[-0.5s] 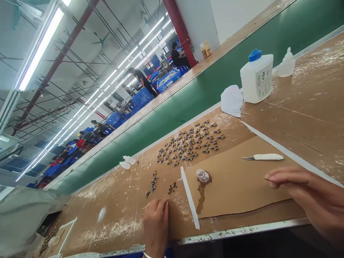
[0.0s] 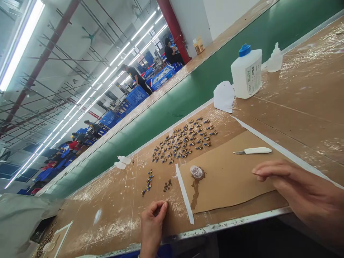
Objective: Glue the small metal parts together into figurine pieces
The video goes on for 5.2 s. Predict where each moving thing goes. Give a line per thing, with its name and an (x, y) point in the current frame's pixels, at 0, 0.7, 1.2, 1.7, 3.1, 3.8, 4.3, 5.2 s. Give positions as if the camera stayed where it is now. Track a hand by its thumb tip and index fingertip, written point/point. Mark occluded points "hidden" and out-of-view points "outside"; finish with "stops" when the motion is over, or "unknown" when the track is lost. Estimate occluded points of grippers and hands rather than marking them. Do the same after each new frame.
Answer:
white-handled craft knife: (254, 151) (254, 151) (254, 151) (254, 151) (254, 151) (254, 151) (248, 155) (247, 196)
small blue and gold metal figurine: (144, 192) (144, 192) (144, 193) (145, 192) (187, 170) (192, 166) (200, 212) (222, 237)
left hand: (166, 202)/(167, 206) (167, 203)/(169, 209) (143, 196)/(143, 193) (144, 194)/(146, 192) (183, 172)/(179, 170) (188, 169)/(183, 168) (199, 219)/(192, 210) (222, 242)/(212, 233)

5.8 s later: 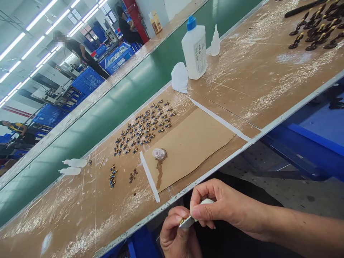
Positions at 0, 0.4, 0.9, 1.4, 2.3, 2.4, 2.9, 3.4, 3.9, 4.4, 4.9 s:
white-handled craft knife: (196, 214) (198, 219) (191, 190) (188, 194) (194, 215) (191, 200) (199, 128) (199, 128) (200, 127) (200, 128) (203, 128)
small blue and gold metal figurine: (183, 221) (185, 225) (183, 223) (175, 203) (183, 214) (185, 217) (152, 155) (155, 147) (157, 146) (157, 146) (132, 171)
left hand: (184, 226)/(177, 221) (187, 228)/(179, 223) (184, 221)/(176, 218) (176, 208)/(168, 205) (186, 218)/(177, 214) (188, 218)/(178, 214) (151, 158)/(145, 157) (156, 147)/(152, 150) (159, 145)/(153, 148) (159, 146)/(154, 149) (134, 173)/(126, 175)
right hand: (192, 215)/(197, 218) (196, 220)/(202, 223) (194, 192)/(202, 198) (192, 191)/(192, 195) (193, 207)/(197, 209) (194, 193)/(197, 196) (200, 126)/(198, 128) stops

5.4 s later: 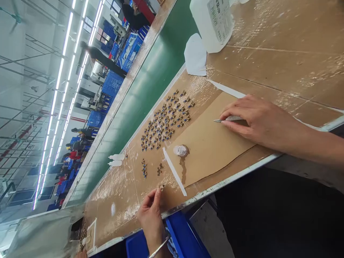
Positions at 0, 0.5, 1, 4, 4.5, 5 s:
small blue and gold metal figurine: (161, 187) (162, 186) (162, 187) hidden (210, 221) (206, 213)
right hand: (223, 121)/(222, 121) (224, 121)/(222, 121) (224, 121)/(223, 121) (222, 190)/(207, 192) (220, 215)/(211, 216) (216, 210)/(206, 213)

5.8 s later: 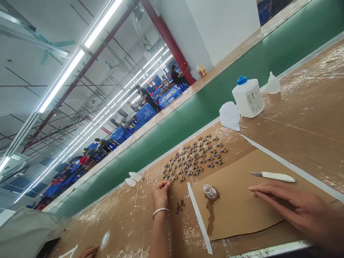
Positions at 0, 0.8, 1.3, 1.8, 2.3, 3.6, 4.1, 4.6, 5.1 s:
left hand: (167, 180)/(166, 181) (165, 177)/(163, 174) (173, 164)/(169, 162) (181, 159)/(177, 155) (165, 169)/(165, 168) (177, 209)/(177, 211) (190, 240)/(196, 235) (182, 241)/(189, 227) (184, 241)/(191, 226)

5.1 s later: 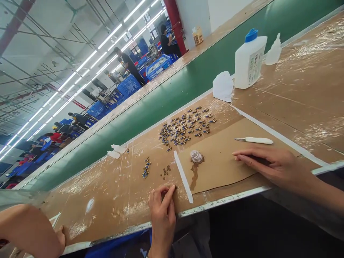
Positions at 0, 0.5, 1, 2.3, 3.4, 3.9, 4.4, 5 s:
small blue and gold metal figurine: (145, 176) (145, 176) (144, 175) (153, 188) (191, 151) (191, 151) (176, 164) (172, 190)
left hand: (169, 197)/(176, 185) (163, 196)/(167, 183) (143, 179)/(143, 175) (152, 190)/(149, 188) (197, 150)/(193, 151) (197, 150)/(193, 151) (182, 166)/(173, 163) (174, 191)/(169, 191)
right hand: (244, 156)/(234, 157) (244, 157)/(235, 157) (245, 159)/(235, 156) (247, 159)/(236, 155) (253, 152)/(242, 151) (254, 152)/(242, 151) (256, 152)/(245, 151) (251, 155)/(242, 152)

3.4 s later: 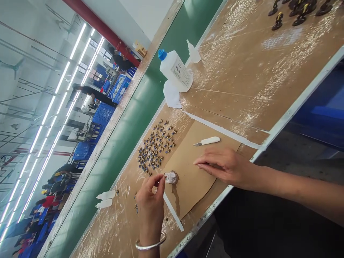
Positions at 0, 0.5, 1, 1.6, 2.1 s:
small blue and gold metal figurine: (165, 176) (166, 174) (156, 197) (165, 222) (165, 221)
left hand: (165, 178)/(164, 177) (165, 177)/(165, 177) (156, 204)/(151, 201) (163, 229)/(162, 227) (163, 228)/(162, 225)

